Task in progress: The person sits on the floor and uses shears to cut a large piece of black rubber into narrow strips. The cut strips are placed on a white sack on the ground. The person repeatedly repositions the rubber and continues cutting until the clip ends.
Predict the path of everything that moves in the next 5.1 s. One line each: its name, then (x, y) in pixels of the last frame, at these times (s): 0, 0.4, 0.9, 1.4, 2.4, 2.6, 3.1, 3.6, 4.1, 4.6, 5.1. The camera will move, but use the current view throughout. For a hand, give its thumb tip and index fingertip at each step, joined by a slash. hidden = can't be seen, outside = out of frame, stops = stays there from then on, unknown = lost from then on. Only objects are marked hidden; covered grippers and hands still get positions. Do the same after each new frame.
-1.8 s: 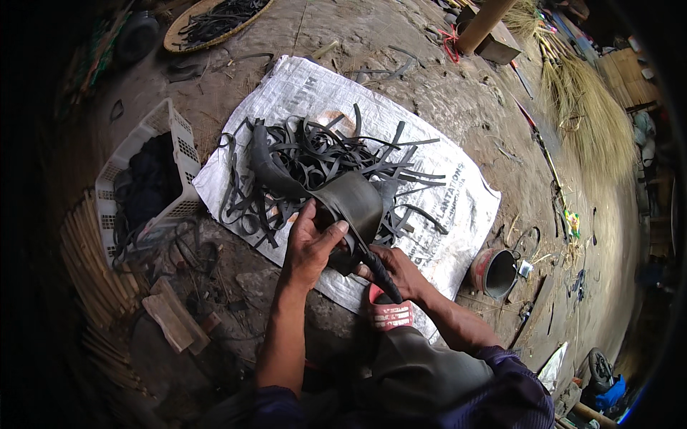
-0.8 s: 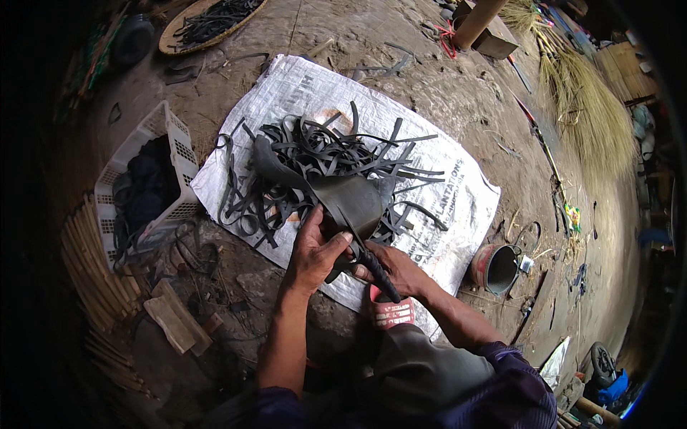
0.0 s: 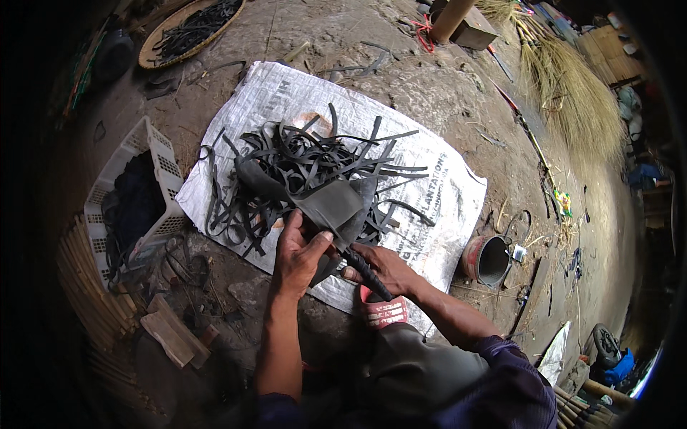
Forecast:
large black rubber sheet: (328, 206) (338, 211) (337, 202) (342, 207) (331, 204) (339, 209) (337, 205) (332, 205) (330, 206) stops
left hand: (330, 231)/(325, 209) (325, 231)/(316, 204) (321, 225)/(311, 195) (328, 233)/(318, 200) (317, 228)/(306, 199) (321, 232)/(309, 202) (317, 228)/(304, 199) (316, 230)/(304, 200) (316, 235)/(306, 204) (315, 232)/(304, 204) (312, 230)/(301, 206)

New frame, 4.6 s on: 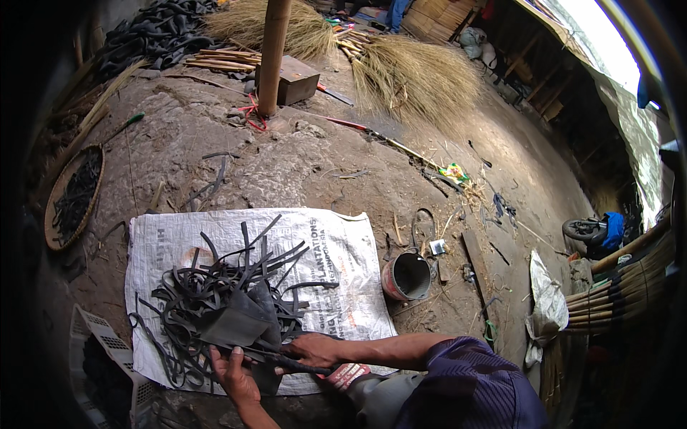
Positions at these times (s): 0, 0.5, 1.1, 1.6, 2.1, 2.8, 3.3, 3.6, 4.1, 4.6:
left hand: (242, 350)/(222, 332) (240, 350)/(222, 334) (238, 351)/(222, 338) (235, 353)/(220, 339) (237, 355)/(224, 342) (241, 356)/(231, 346) (243, 358)/(234, 348) (243, 360)/(234, 348) (248, 354)/(240, 344) (248, 356)/(240, 346)

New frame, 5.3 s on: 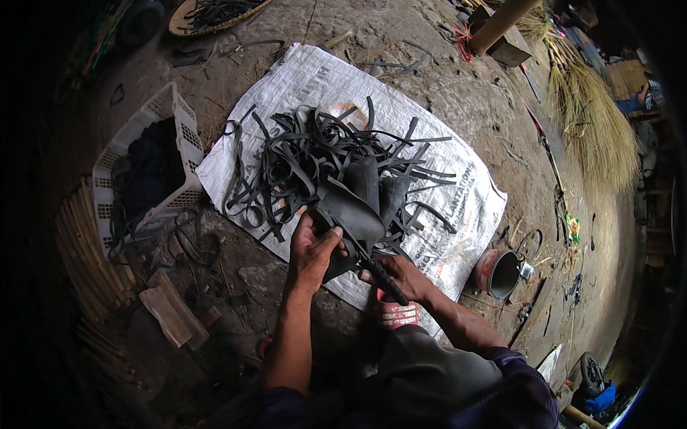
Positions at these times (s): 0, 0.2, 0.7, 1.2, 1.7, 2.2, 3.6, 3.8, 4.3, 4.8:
large black-handled shears: (365, 258) (366, 258) (366, 260) (368, 260) (373, 249) (399, 225) (562, 252) (560, 250) (572, 227) (405, 193)
large black rubber sheet: (356, 209) (362, 211) (361, 208) (362, 207) (367, 204) (369, 203) (314, 206) stops
long narrow black rubber strip: hidden hidden hidden hidden hidden hidden (348, 226) (340, 231) (356, 246) (358, 228)
left hand: (340, 229)/(333, 211) (346, 235)/(341, 215) (343, 234)/(336, 209) (346, 235)/(336, 208) (342, 238)/(338, 223) (355, 233)/(366, 246) (128, 204)/(134, 191) (129, 209)/(133, 199) (189, 208)/(197, 197) (346, 209)/(356, 201)
right hand: (363, 277)/(374, 273) (363, 275)/(376, 273) (362, 277)/(375, 274) (362, 277)/(370, 273) (365, 265)/(365, 248) (382, 241)/(389, 226) (559, 237)/(553, 241) (566, 238)/(560, 241) (568, 217)/(564, 221) (379, 217)/(376, 221)

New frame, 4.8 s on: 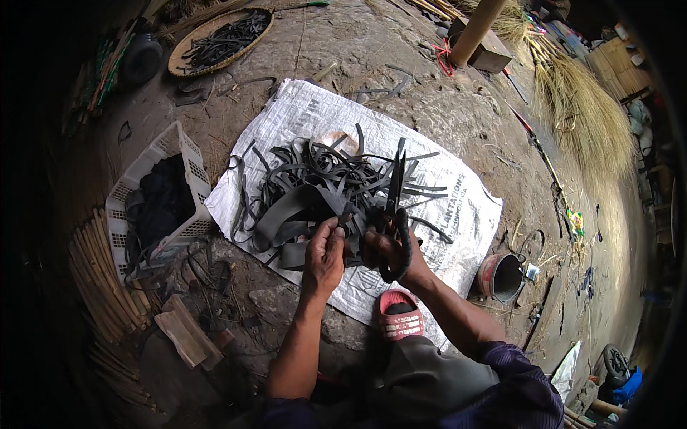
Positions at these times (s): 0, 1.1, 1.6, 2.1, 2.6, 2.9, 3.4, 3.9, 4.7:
large black-handled shears: (392, 208) (417, 173) (414, 194) (362, 192) (352, 197) (377, 202) (369, 207) (373, 220) (337, 259)
long narrow black rubber strip: (352, 245) (370, 218) (323, 192) (285, 178) (277, 185) (287, 190) (268, 191) (250, 201) (291, 211)
left hand: (341, 228)/(349, 220) (366, 243)/(367, 253) (245, 173)/(258, 198) (198, 133)/(223, 158) (198, 125)/(212, 152) (212, 151)/(214, 174) (174, 148)/(197, 158) (175, 140)/(202, 151) (267, 197)/(285, 201)
right hand: (369, 232)/(368, 237) (395, 191)/(394, 196) (395, 199)/(394, 213) (342, 206)/(344, 216) (335, 213)/(333, 228) (359, 211)/(358, 224) (352, 220)/(353, 233) (356, 227)/(357, 245) (344, 269)/(341, 299)

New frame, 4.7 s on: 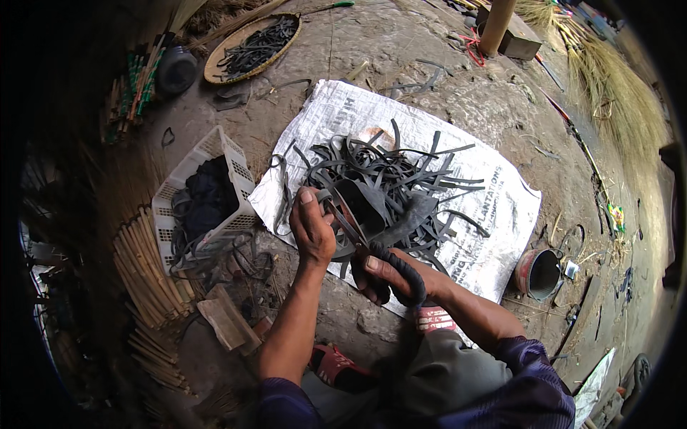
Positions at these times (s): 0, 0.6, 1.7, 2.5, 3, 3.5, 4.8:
large black-handled shears: (366, 248) (395, 215) (406, 197) (454, 153) (462, 205) (408, 210) (407, 230)
large black rubber sheet: (370, 212) (370, 212) (370, 212) (370, 212) (362, 205) (346, 198) (347, 254)
long narrow black rubber strip: (325, 204) (336, 228) (331, 207) hidden hidden hidden hidden
left hand: (302, 191)/(321, 195) (318, 209)/(334, 209) (302, 193)/(297, 183) (338, 168)/(324, 144) (357, 220)/(352, 222) (361, 206)/(366, 191) (328, 227)/(386, 227)
right hand: (370, 257)/(370, 287) (393, 232)/(390, 255) (388, 224)/(390, 217) (430, 161)/(432, 169) (443, 220)/(440, 221) (382, 228)/(393, 202) (414, 279)/(405, 257)

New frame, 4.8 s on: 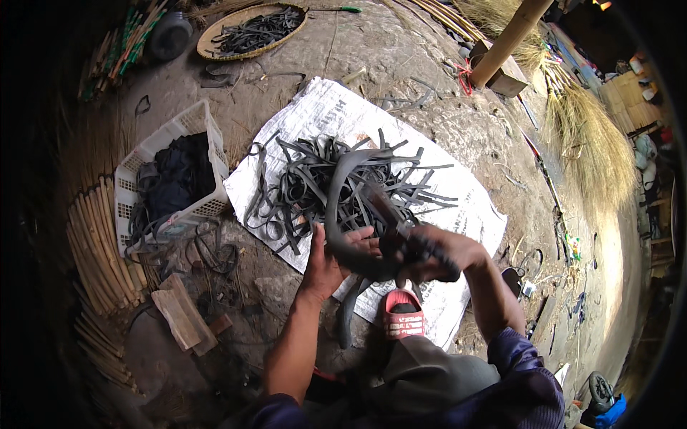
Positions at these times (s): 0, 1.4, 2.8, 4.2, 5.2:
large black-handled shears: (404, 232) (415, 227) (398, 281) (392, 281) (428, 258)
large black rubber sheet: (352, 249) (433, 291) (381, 262) (389, 263) (389, 252)
left hand: (312, 223)/(369, 231) (386, 251)/(380, 247) (356, 230)/(353, 242) (369, 256)/(368, 260) (309, 157)/(328, 164)
right hand: (410, 279)/(398, 258) (396, 248)/(397, 247) (397, 298)/(394, 289) (387, 297)/(387, 286) (416, 268)/(418, 276)

